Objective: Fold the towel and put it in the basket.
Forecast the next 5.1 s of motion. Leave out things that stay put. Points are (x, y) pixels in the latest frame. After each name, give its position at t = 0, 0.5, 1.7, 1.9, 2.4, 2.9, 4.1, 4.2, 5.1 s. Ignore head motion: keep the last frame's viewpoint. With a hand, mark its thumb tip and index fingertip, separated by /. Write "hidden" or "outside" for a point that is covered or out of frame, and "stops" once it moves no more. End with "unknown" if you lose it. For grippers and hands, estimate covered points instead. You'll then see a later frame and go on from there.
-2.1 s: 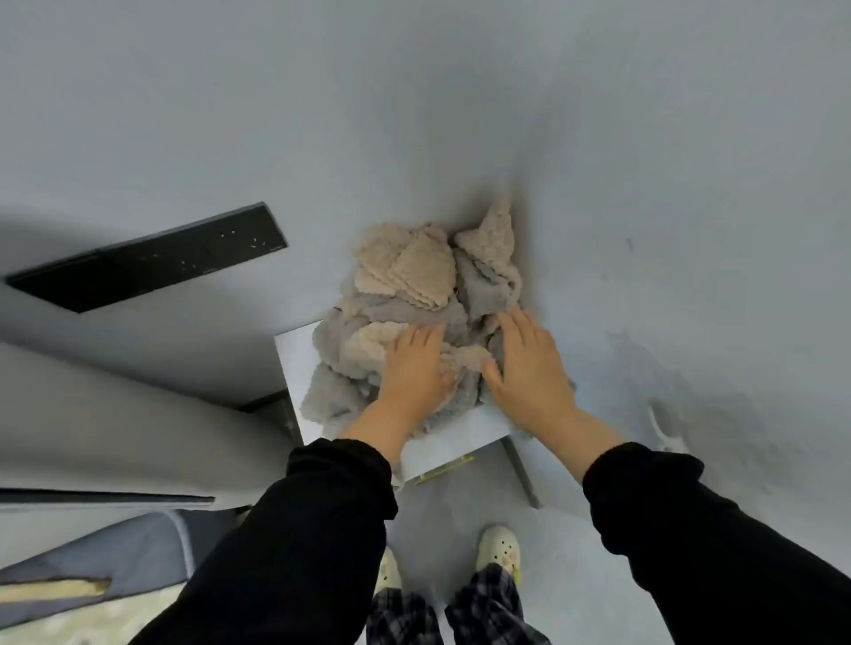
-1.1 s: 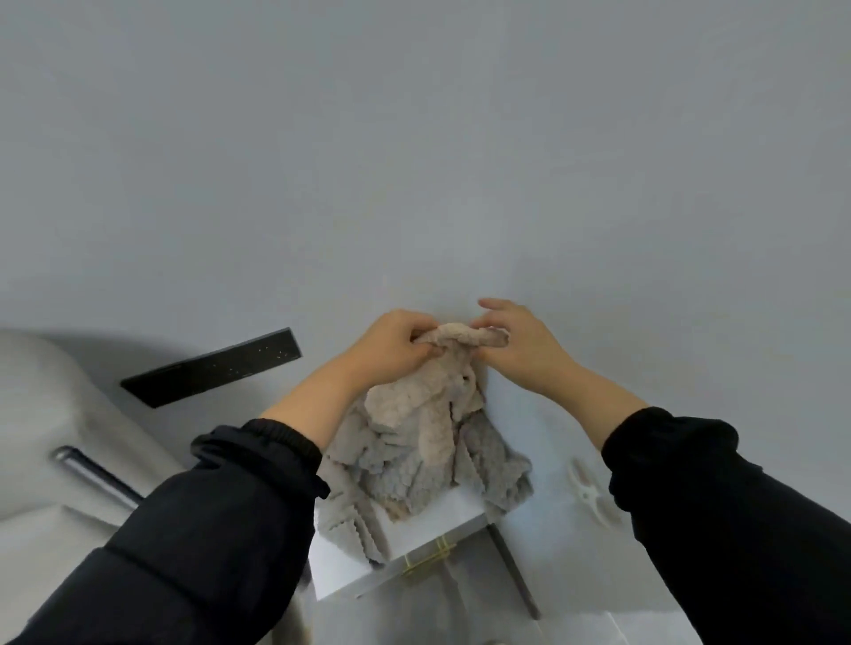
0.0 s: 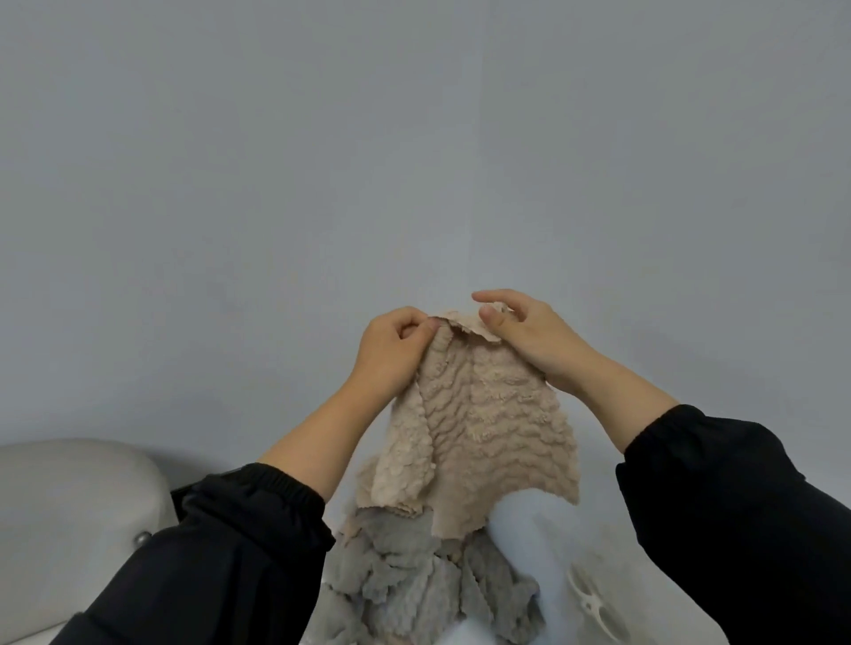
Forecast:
beige textured towel: (475, 415) (399, 439) (459, 417) (449, 437) (434, 415) (458, 476) (486, 463) (482, 455) (457, 429)
left hand: (434, 319)/(440, 335) (456, 323)/(445, 343) (379, 355)/(378, 361) (372, 342)/(373, 367) (390, 323)/(405, 344) (429, 359)/(410, 391) (452, 348)/(472, 362) (452, 346)/(474, 364) (447, 336)/(470, 343)
right hand: (472, 307)/(467, 297) (444, 374)/(457, 328) (540, 347)/(522, 320) (533, 363)/(506, 359) (522, 378)/(501, 381) (499, 376)/(494, 379) (476, 350)/(486, 356) (474, 348)/(487, 354) (500, 392)/(483, 352)

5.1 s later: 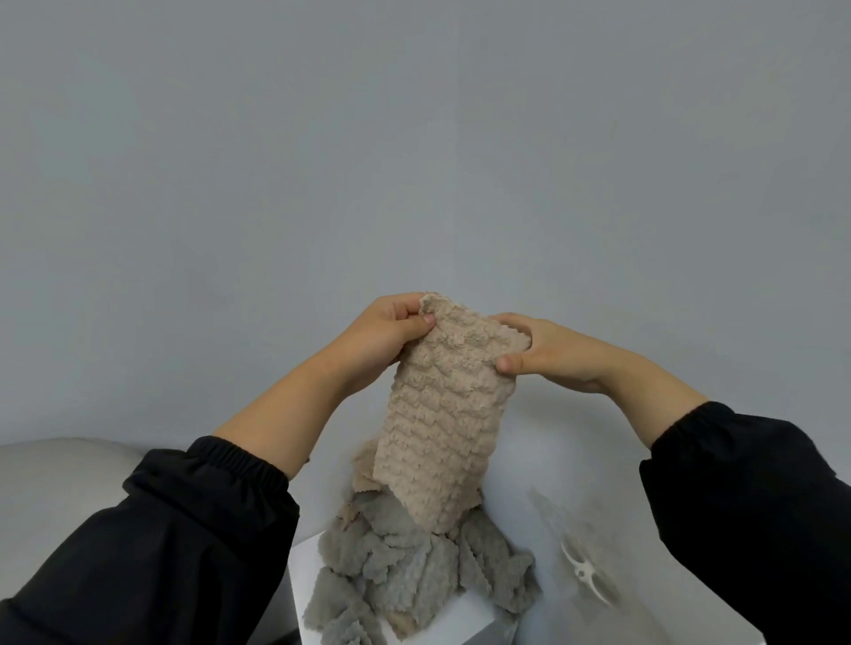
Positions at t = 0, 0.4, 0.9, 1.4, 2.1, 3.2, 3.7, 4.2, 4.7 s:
beige textured towel: (445, 410) (457, 369) (461, 406) (467, 378) (467, 383) (465, 375) (469, 389) (463, 364) (469, 375)
left hand: (432, 318)/(455, 323) (420, 303)/(421, 315) (421, 338)/(424, 329) (418, 339)/(413, 315) (419, 305)/(416, 320) (439, 310)/(446, 296) (438, 346)/(437, 333) (403, 290)/(417, 317) (426, 367)/(431, 350)
right hand: (486, 370)/(469, 332) (504, 304)/(493, 304) (501, 346)/(503, 353) (521, 335)/(503, 320) (511, 308)/(519, 314) (500, 326)/(490, 311) (510, 332)/(497, 321) (536, 295)/(499, 306) (508, 344)/(501, 319)

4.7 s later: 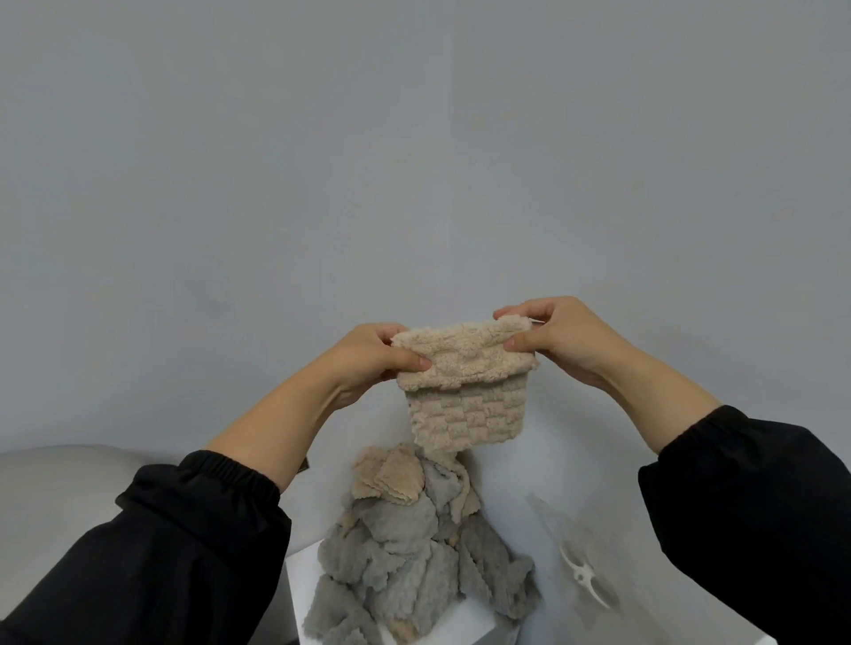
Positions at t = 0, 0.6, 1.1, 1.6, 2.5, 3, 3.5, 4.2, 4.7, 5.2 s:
beige textured towel: (465, 379) (466, 366) (474, 371) (473, 338) (477, 345) (472, 352) (475, 349) (483, 341) (744, 384) outside
left hand: (423, 371)/(428, 354) (429, 334)/(429, 314) (439, 331)/(441, 347) (431, 339)/(438, 318) (411, 289)/(437, 329) (444, 377)/(456, 344) (452, 365)/(444, 309) (477, 375)/(466, 359) (704, 424)/(685, 403) outside
right hand: (503, 348)/(496, 324) (501, 315)/(473, 327) (504, 318)/(484, 338) (508, 332)/(489, 322) (527, 290)/(497, 304) (516, 362)/(488, 319) (512, 342)/(503, 313) (491, 321)/(486, 310) (792, 356)/(835, 368) outside

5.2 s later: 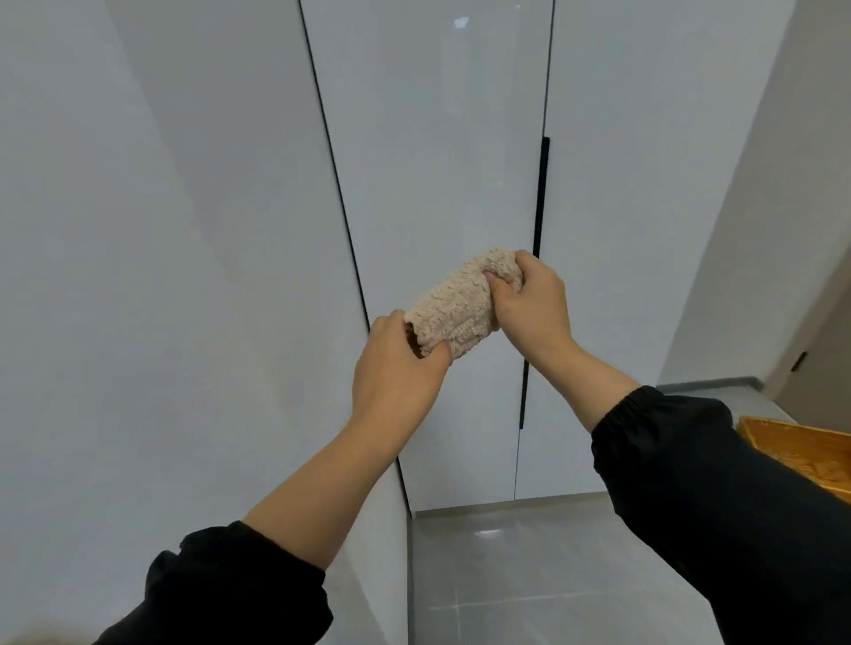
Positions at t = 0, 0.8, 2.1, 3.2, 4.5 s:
beige textured towel: (460, 306) (703, 274) outside (781, 443) (741, 455)
orange wicker basket: (804, 459) (804, 459) (804, 459) (823, 458) (775, 487)
left hand: (443, 343)/(430, 340) (705, 293)/(703, 285) outside (767, 455)/(764, 450) (726, 439)/(722, 429)
right hand: (488, 272)/(494, 282) (704, 245)/(721, 257) outside (781, 441)/(778, 439) (743, 452)/(740, 452)

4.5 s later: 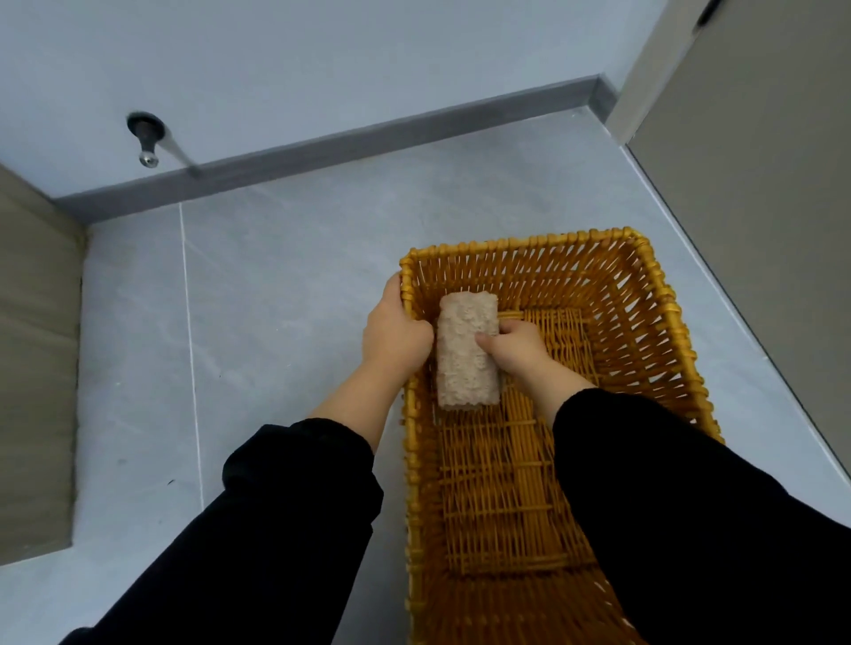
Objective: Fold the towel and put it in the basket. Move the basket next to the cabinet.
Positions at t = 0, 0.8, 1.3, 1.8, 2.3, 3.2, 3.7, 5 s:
orange wicker basket: (532, 432) (532, 425) (502, 380) (493, 336) hidden hidden hidden hidden
left hand: (422, 316)/(422, 276) (419, 297)/(429, 272) (408, 298)/(390, 284) (347, 261)/(327, 235) unknown
right hand: (477, 336)/(477, 329) (438, 349)/(447, 309) (612, 320)/(652, 258) (635, 223)/(663, 204) unknown

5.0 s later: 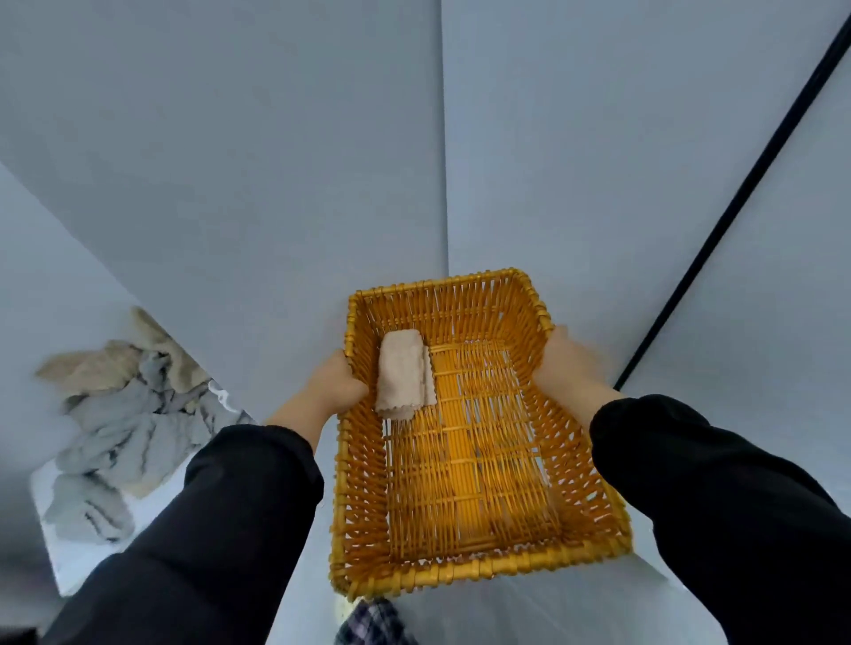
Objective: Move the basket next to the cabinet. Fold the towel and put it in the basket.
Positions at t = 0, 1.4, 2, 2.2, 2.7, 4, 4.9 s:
orange wicker basket: (468, 436) (421, 519) (435, 533) (440, 532) (452, 535) (402, 534) (402, 534)
left hand: (366, 387)/(369, 381) (373, 473)/(372, 461) (390, 502)/(392, 509) (397, 506)/(398, 511) (414, 507)/(413, 513) (369, 437)/(386, 385) outside
right hand: (539, 360)/(550, 345) (499, 538)/(516, 533) (483, 573)/(481, 578) (485, 567)/(481, 569) (489, 571)/(484, 575) (402, 433)/(436, 405) outside

